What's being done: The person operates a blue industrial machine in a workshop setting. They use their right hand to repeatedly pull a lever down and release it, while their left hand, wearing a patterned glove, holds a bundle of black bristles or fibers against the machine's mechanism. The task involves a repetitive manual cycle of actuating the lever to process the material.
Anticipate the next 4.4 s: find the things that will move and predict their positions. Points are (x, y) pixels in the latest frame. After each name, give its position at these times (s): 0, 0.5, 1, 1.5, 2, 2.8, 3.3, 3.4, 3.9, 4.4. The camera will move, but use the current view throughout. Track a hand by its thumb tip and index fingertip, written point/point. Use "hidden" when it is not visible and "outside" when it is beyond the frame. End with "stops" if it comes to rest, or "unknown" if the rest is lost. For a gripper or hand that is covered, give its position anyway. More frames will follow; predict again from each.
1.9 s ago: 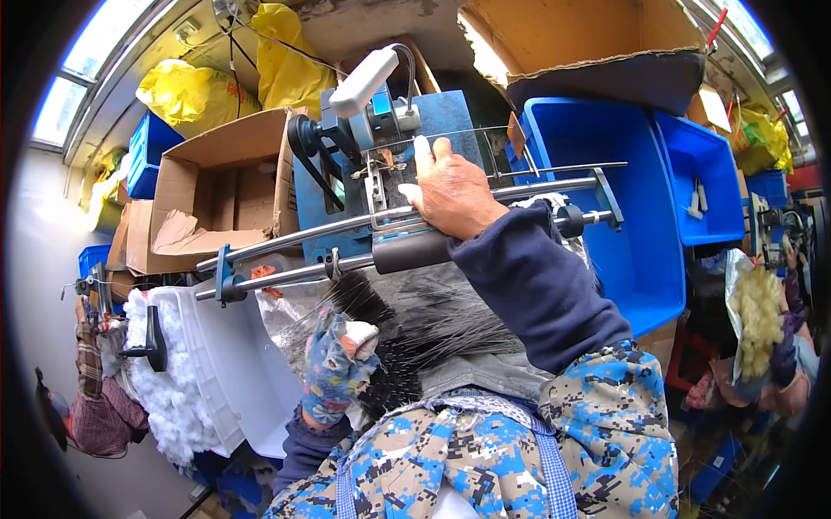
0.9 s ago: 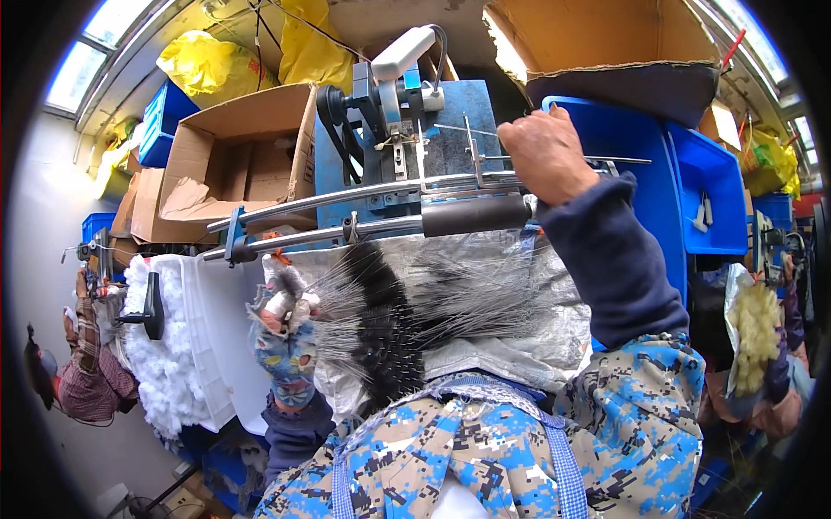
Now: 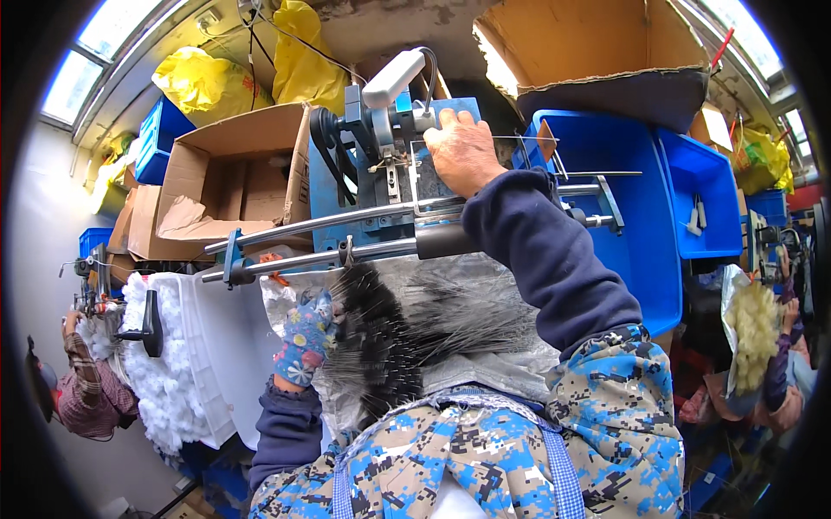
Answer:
sliding metal carriage with grey grip: (457, 239) (457, 239) (457, 239) (450, 238) (420, 245) (446, 242) stops
thin wire brush with black bristles: (493, 138) (485, 136) (485, 138) (473, 137) (453, 137) (493, 141) hidden hidden hidden hidden
thin wire brush with black bristles: hidden hidden hidden hidden hidden hidden (423, 275) (477, 197) (484, 139) (486, 136)
left hand: (338, 328)/(339, 310) (330, 345)/(331, 331) (350, 333)/(343, 322) (338, 338)/(328, 319) (328, 334)/(322, 320) (294, 318)/(290, 308) (346, 323)/(335, 306) (304, 321)/(287, 300) (327, 329)/(317, 303) (359, 325)/(354, 316)
right hand: (435, 150)/(434, 147) (432, 151)/(429, 146) (429, 153)/(427, 149) (441, 163)/(448, 135) (409, 185)/(429, 144) (488, 154)/(482, 152) (433, 283)/(411, 283) (470, 208)/(449, 201) (427, 150)/(425, 146) (426, 152)/(422, 150)

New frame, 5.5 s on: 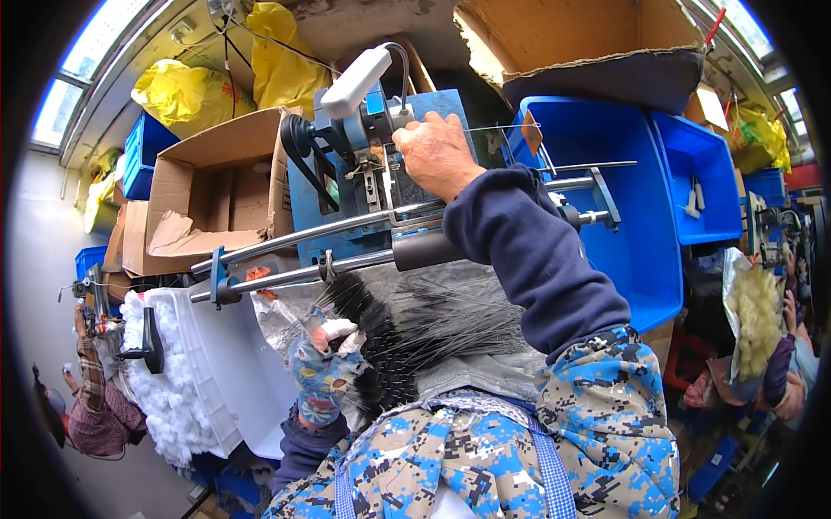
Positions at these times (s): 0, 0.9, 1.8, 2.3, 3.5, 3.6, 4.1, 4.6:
thin wire brush with black bristles: (473, 130) (455, 130) (480, 131) hidden hidden hidden hidden hidden
thin wire brush with black bristles: hidden hidden hidden (349, 326) (473, 129) stops
left hand: (355, 335)/(348, 325) (362, 336)/(352, 328) (343, 334)/(332, 322) (374, 342)/(363, 326) (373, 334)/(363, 323) (375, 334)/(364, 322) (382, 334)/(375, 324) (385, 339)/(380, 325)
right hand: (408, 150)/(404, 148) (412, 188)/(427, 140) (480, 144)/(473, 140) (376, 331)/(358, 318) (411, 150)/(408, 148) stops

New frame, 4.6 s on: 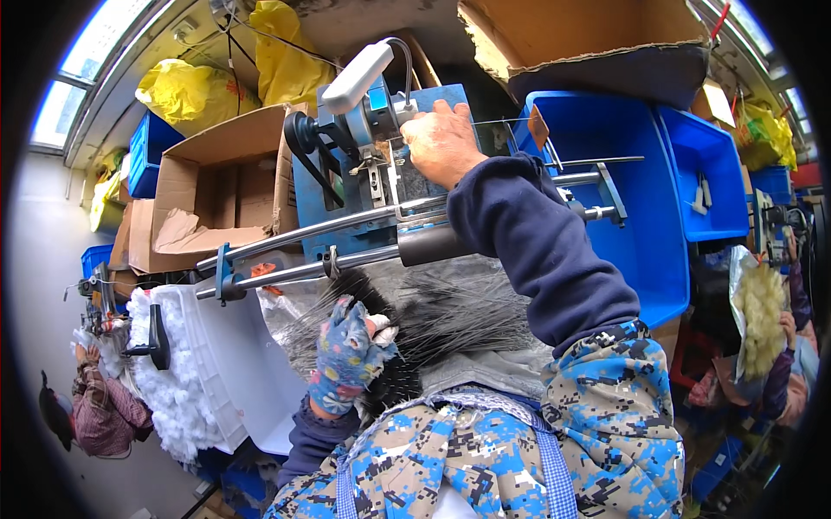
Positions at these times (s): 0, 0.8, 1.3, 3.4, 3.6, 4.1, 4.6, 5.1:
sliding metal carriage with grey grip: (438, 245) (407, 248) (445, 239) stops
thin wire brush with black bristles: (476, 123) (443, 129) (473, 123) hidden hidden hidden hidden hidden
thin wire brush with black bristles: hidden hidden hidden (461, 140) (489, 124) (481, 123) (481, 123) (465, 128)
left hand: (390, 335)/(384, 322) (395, 340)/(389, 328) (379, 339)/(373, 326) (345, 346)/(341, 327) (342, 343)/(341, 328) (354, 331)/(353, 317) (366, 332)/(364, 323) (368, 334)/(367, 326)
right hand: (417, 143)/(413, 140) (398, 184)/(417, 138) (440, 180)/(452, 144) (449, 148)/(437, 140) (429, 140)/(425, 137) (418, 144)/(414, 142) (415, 140)/(411, 139) (435, 168)/(451, 130)

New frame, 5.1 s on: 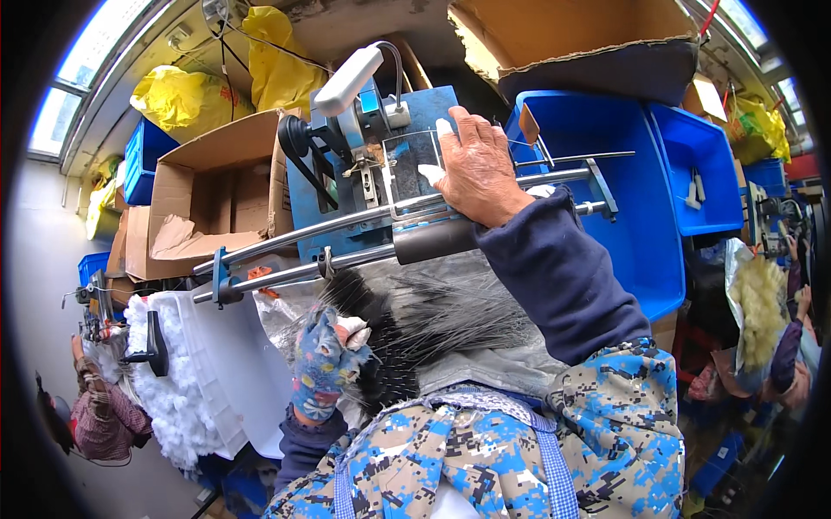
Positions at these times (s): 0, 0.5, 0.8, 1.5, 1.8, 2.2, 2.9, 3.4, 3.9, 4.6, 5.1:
sliding metal carriage with grey grip: (436, 241) (436, 240) (439, 240) (402, 248) (372, 253) (442, 241) stops
thin wire brush with black bristles: (458, 128) (463, 124) (465, 124) (437, 129) (414, 133) (463, 124) hidden hidden hidden hidden hidden
thin wire brush with black bristles: hidden hidden hidden hidden hidden hidden (395, 371) (426, 306) (456, 283) (476, 126) (473, 124)
left hand: (365, 332)/(364, 324) (371, 334)/(365, 326) (371, 334)/(367, 326) (370, 336)/(364, 329) (363, 333)/(362, 327) (343, 328)/(337, 320) (379, 377)/(369, 362) (340, 353)/(337, 339) (352, 347)/(349, 320) (464, 319)/(470, 304) (417, 336)/(422, 303)
right hand: (429, 167)/(445, 130) (431, 174)/(445, 130) (434, 175)/(450, 133) (396, 183)/(412, 138) (373, 190)/(388, 141) (462, 131)/(461, 112) (413, 388)/(401, 380) (444, 319)/(439, 310) (481, 285)/(469, 274) (417, 144)/(418, 138) (413, 143)/(412, 138)

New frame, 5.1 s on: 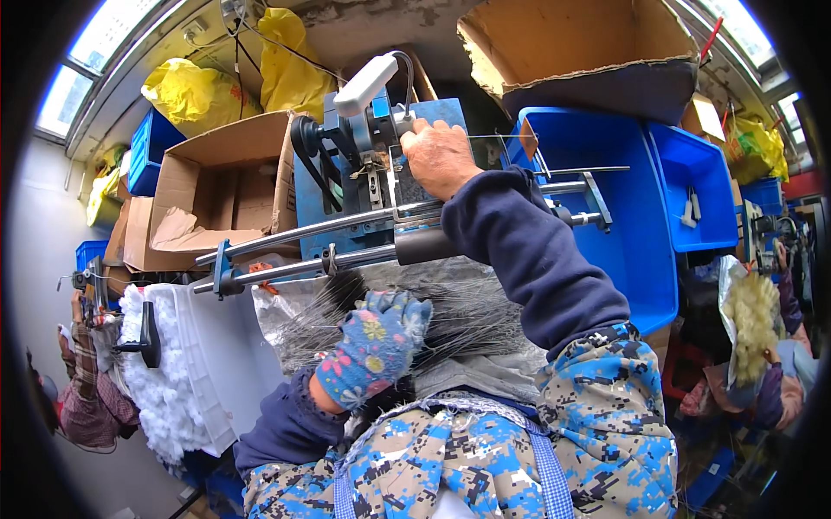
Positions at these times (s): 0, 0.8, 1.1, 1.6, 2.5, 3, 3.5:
sliding metal carriage with grey grip: (434, 244) (435, 244) (407, 249) (440, 244) stops
thin wire brush with black bristles: (474, 136) (458, 137) (440, 138) (457, 136) hidden hidden hidden
thin wire brush with black bristles: hidden hidden hidden hidden (477, 209) (478, 141) (478, 141)
left hand: (412, 338)/(418, 306) (344, 348)/(336, 326) (340, 346)/(337, 323) (335, 346)/(328, 323) (358, 335)/(353, 315) (333, 327)/(331, 309) (337, 331)/(334, 312)
right hand: (416, 152)/(415, 147) (430, 184)/(444, 142) (400, 188)/(418, 148) (438, 177)/(446, 150) (477, 216)/(453, 212) (418, 153)/(414, 148) (419, 153)/(412, 148)

